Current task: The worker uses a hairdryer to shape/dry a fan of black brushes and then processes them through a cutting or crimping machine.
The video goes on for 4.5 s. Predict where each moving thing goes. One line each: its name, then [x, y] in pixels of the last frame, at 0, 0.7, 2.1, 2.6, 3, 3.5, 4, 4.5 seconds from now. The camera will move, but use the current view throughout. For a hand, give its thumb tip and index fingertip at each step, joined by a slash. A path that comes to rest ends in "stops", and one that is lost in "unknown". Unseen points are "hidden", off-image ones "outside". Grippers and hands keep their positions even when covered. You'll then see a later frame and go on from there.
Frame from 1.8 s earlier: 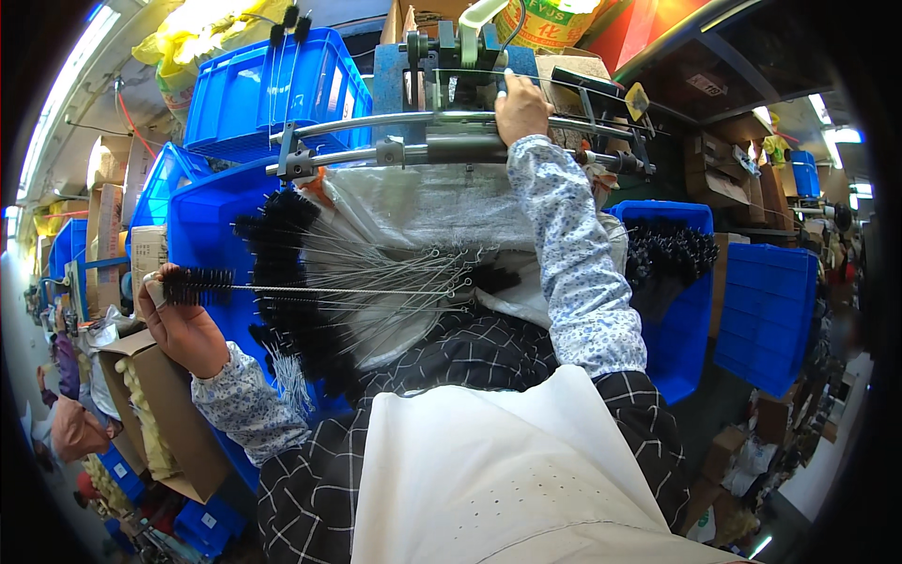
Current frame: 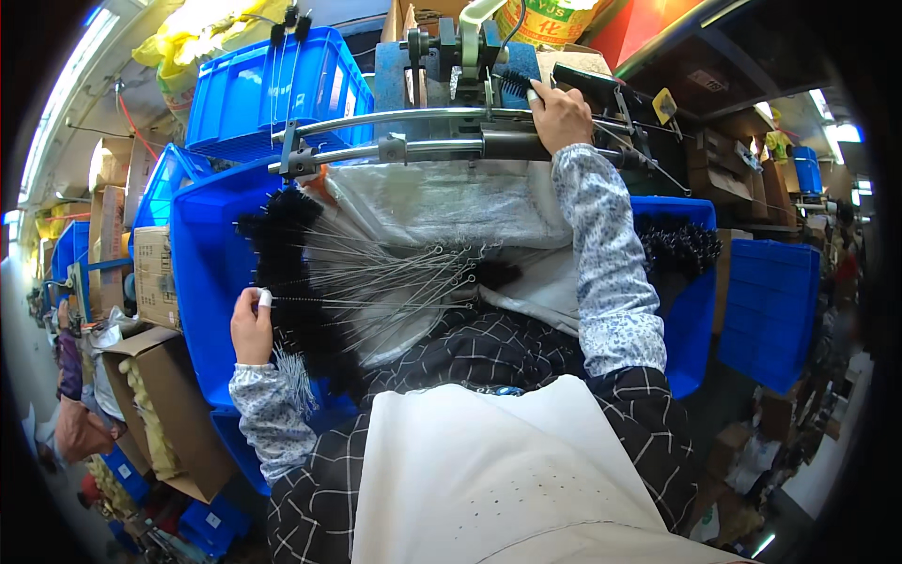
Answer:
black wire-handled bottle brush: [521, 86] [504, 76] [444, 68] [493, 70] [547, 70] hidden hidden hidden
black wire-handled bottle brush: [299, 299] [212, 310] [232, 292] [233, 293] [244, 253] [412, 242] [497, 78] [490, 70]
black wire-handled bottle brush: hidden hidden hidden hidden hidden hidden [287, 295] [240, 279]
sliding metal machine carriage with yellow plate: [575, 127] [575, 127] [511, 117] [551, 120] [560, 122] stops
left hand: [266, 290]/[261, 289] [161, 327]/[154, 312] [170, 308]/[173, 294] [174, 308]/[174, 296] [193, 266]/[194, 252] [375, 243]/[378, 235] [256, 290]/[258, 296] [191, 286]/[196, 277]
right hand: [527, 100]/[530, 88] [519, 87]/[516, 74] [486, 88]/[488, 70] [525, 91]/[529, 73] [570, 77]/[567, 69] [432, 248]/[430, 242] [516, 87]/[511, 76] [517, 77]/[507, 65]

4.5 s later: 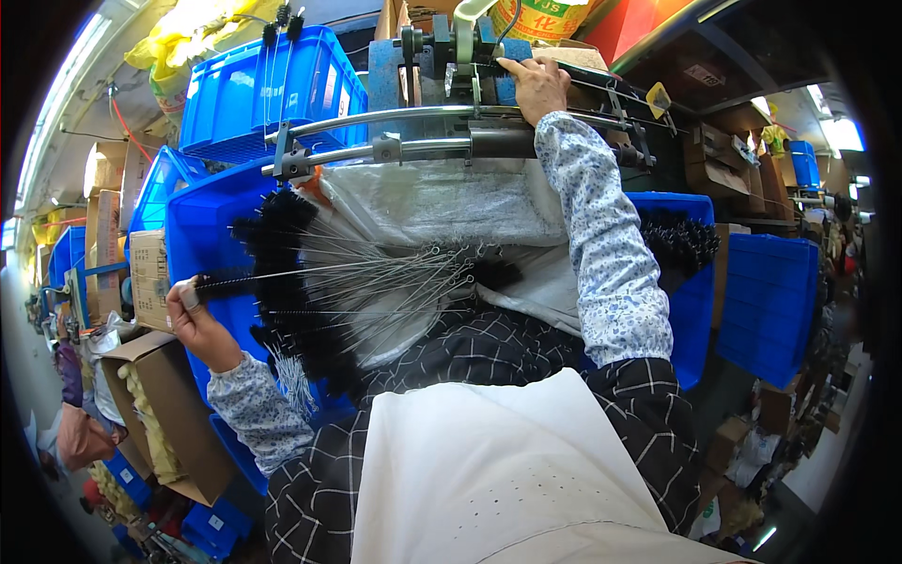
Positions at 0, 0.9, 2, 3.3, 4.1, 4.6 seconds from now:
black wire-handled bottle brush: [490, 66] [469, 65] [546, 68] hidden hidden hidden
black wire-handled bottle brush: [237, 281] [208, 302] [244, 251] [502, 73] [494, 67] [449, 66]
black wire-handled bottle brush: hidden hidden hidden [296, 314] [216, 303] [219, 300]
sliding metal machine carriage with yellow plate: [567, 121] [534, 118] [571, 120] [571, 120] [551, 121] [516, 120]
left hand: [187, 289]/[192, 280] [154, 329]/[147, 316] [188, 268]/[188, 254] [267, 311]/[268, 318] [158, 322]/[155, 305] [160, 319]/[162, 305]
right hand: [518, 74]/[508, 61] [508, 90]/[514, 68] [584, 78]/[579, 67] [519, 82]/[512, 69] [527, 91]/[533, 71] [490, 84]/[492, 68]

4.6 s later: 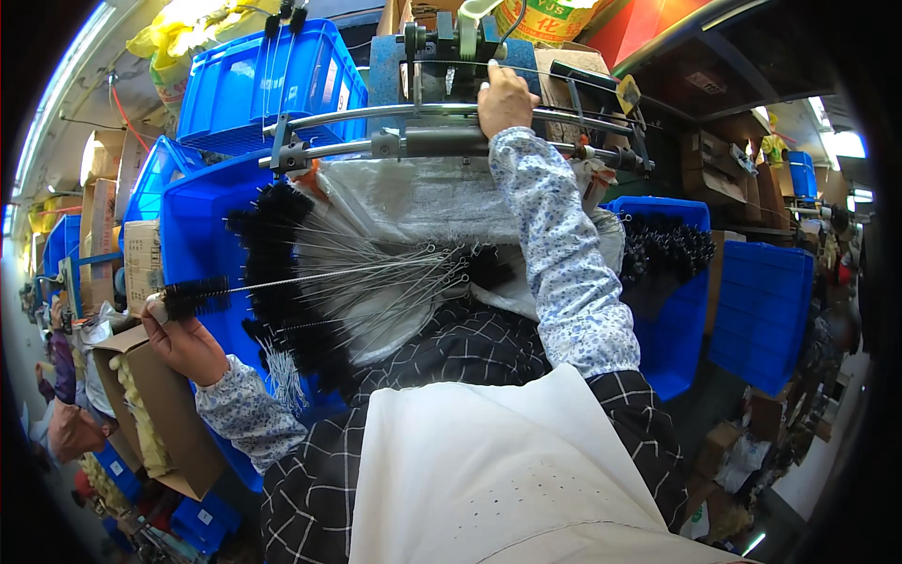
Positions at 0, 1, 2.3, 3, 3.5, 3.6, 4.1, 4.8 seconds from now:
black wire-handled bottle brush: [451, 63] [545, 92] hidden hidden hidden hidden hidden hidden
black wire-handled bottle brush: [211, 293] [268, 257] [509, 73] [516, 67] [487, 71] [480, 69] [443, 62] [540, 68]
black wire-handled bottle brush: hidden hidden [279, 312] [154, 321] [167, 312] [165, 314] [195, 288] [227, 250]
sliding metal machine carriage with yellow plate: [516, 120] [572, 124] [572, 124] [573, 124] [546, 118] [541, 118] [510, 116] [569, 121]
left hand: [152, 312]/[154, 297] [202, 257]/[211, 244] [249, 315]/[249, 323] [129, 336]/[114, 331] [124, 342]/[118, 327] [125, 345]/[119, 328] [140, 313]/[138, 294] [178, 265]/[180, 250]
right hand: [492, 83]/[494, 67] [602, 109]/[597, 102] [524, 85]/[521, 73] [546, 95]/[558, 73] [524, 91]/[530, 69] unknown

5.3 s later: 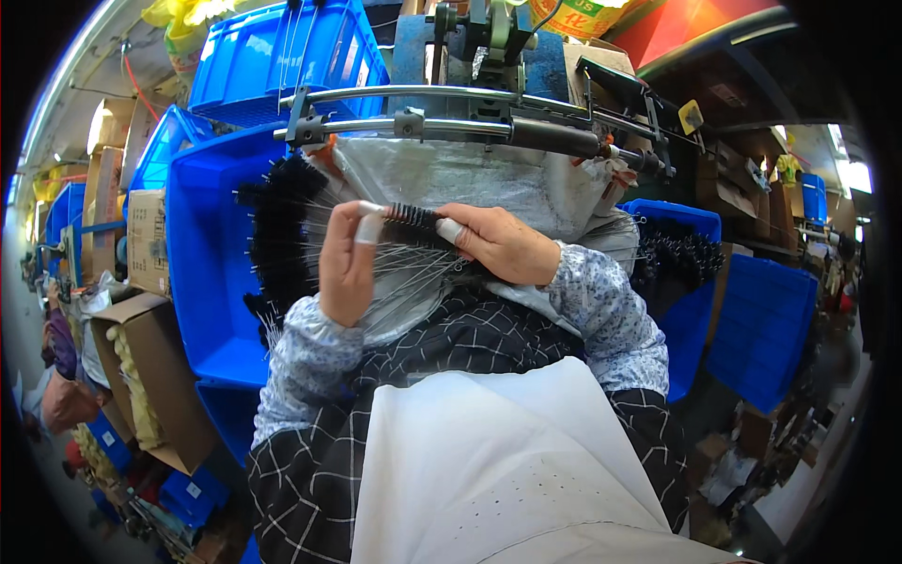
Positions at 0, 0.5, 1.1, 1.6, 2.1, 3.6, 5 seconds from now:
black wire-handled bottle brush: [420, 219] [545, 68] [554, 63] [531, 58] [497, 50] [548, 65] hidden
black wire-handled bottle brush: hidden [285, 270] [199, 266] [181, 284] [185, 282] [200, 268] [548, 69]
sliding metal machine carriage with yellow plate: [598, 120] [598, 120] [604, 126] [583, 119] [556, 113] [594, 123] [603, 128]
left hand: [369, 224]/[375, 211] [253, 263]/[253, 270] [151, 278]/[148, 265] [131, 309]/[123, 296] [141, 300]/[126, 295] [143, 285]/[142, 268] [288, 316]/[285, 323]
right hand: [452, 229]/[440, 222] [560, 82]/[562, 70] [573, 81]/[573, 55] [558, 86]/[568, 67] [532, 80]/[541, 62] [578, 87]/[582, 75] [563, 83]/[564, 69]

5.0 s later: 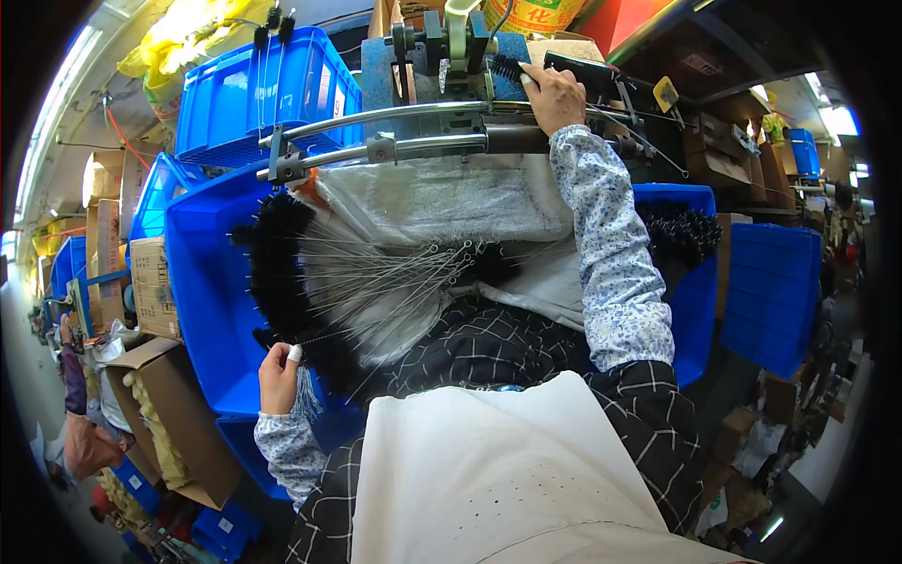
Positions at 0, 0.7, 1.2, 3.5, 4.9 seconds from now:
black wire-handled bottle brush: [510, 69] [514, 63] [488, 60] hidden hidden
black wire-handled bottle brush: [318, 341] [247, 343] [169, 367] [522, 75] [489, 59]
black wire-handled bottle brush: hidden hidden hidden [348, 376] [216, 378]
sliding metal machine carriage with yellow plate: [575, 118] [574, 118] [548, 114] [581, 120] [549, 115]
left hand: [294, 348]/[292, 354] [208, 360]/[208, 347] [135, 405]/[125, 387] [330, 383]/[329, 376] [161, 404]/[156, 387]
right hand: [527, 81]/[527, 66] [545, 87]/[554, 63] [522, 83]/[528, 62] [539, 85]/[536, 70] [521, 82]/[528, 62]

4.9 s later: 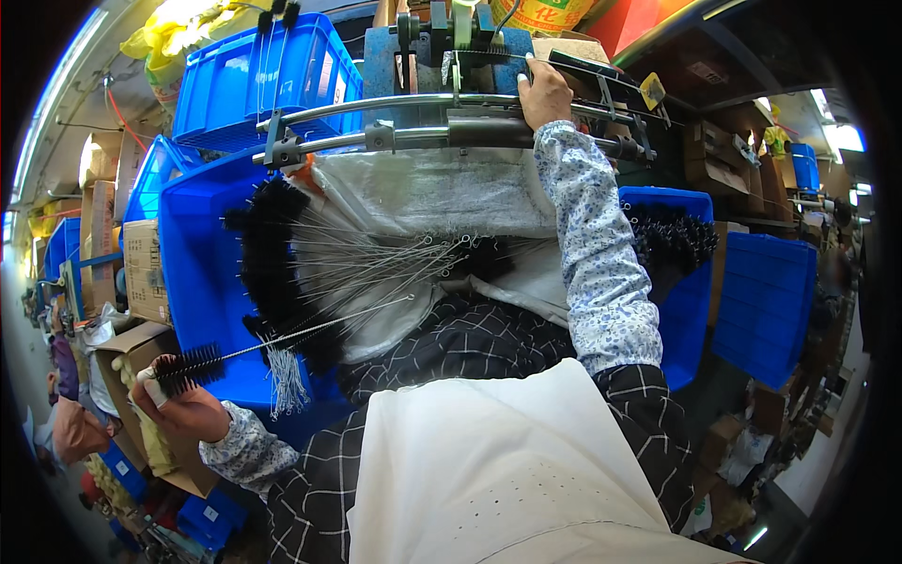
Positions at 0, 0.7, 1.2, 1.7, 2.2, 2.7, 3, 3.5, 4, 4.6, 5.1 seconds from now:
black wire-handled bottle brush: [492, 52] [439, 52] [525, 56] hidden hidden hidden hidden hidden hidden hidden hidden
black wire-handled bottle brush: [202, 365] [286, 303] [232, 307] [327, 249] [531, 70] [514, 63] [508, 54] [509, 56] [467, 53] [477, 54] [553, 56]
black wire-handled bottle brush: hidden hidden hidden hidden hidden [303, 329] [287, 310] [212, 316] [164, 363] [197, 326] [264, 263]
sliding metal machine carriage with yellow plate: [550, 111] [509, 109] [575, 106] [578, 115] [578, 115] [578, 115] [578, 115] [565, 114] [532, 109] [540, 110] [574, 98]
left hand: [146, 391]/[141, 373] [224, 312]/[223, 295] [182, 337]/[173, 312] [275, 264]/[279, 240] [251, 315]/[242, 312] [278, 337]/[278, 343] [256, 320]/[260, 319] [170, 337]/[166, 320] [141, 378]/[126, 377] [152, 355]/[147, 336] [218, 285]/[213, 263]
right hand: [523, 76]/[531, 57] [476, 76]/[484, 57] [565, 65]/[570, 59] [579, 196]/[563, 173] [545, 82]/[545, 66] [531, 75]/[523, 60] [530, 64]/[519, 49] [537, 81]/[546, 61] [506, 75]/[512, 54] [518, 76]/[519, 62] [595, 68]/[589, 60]

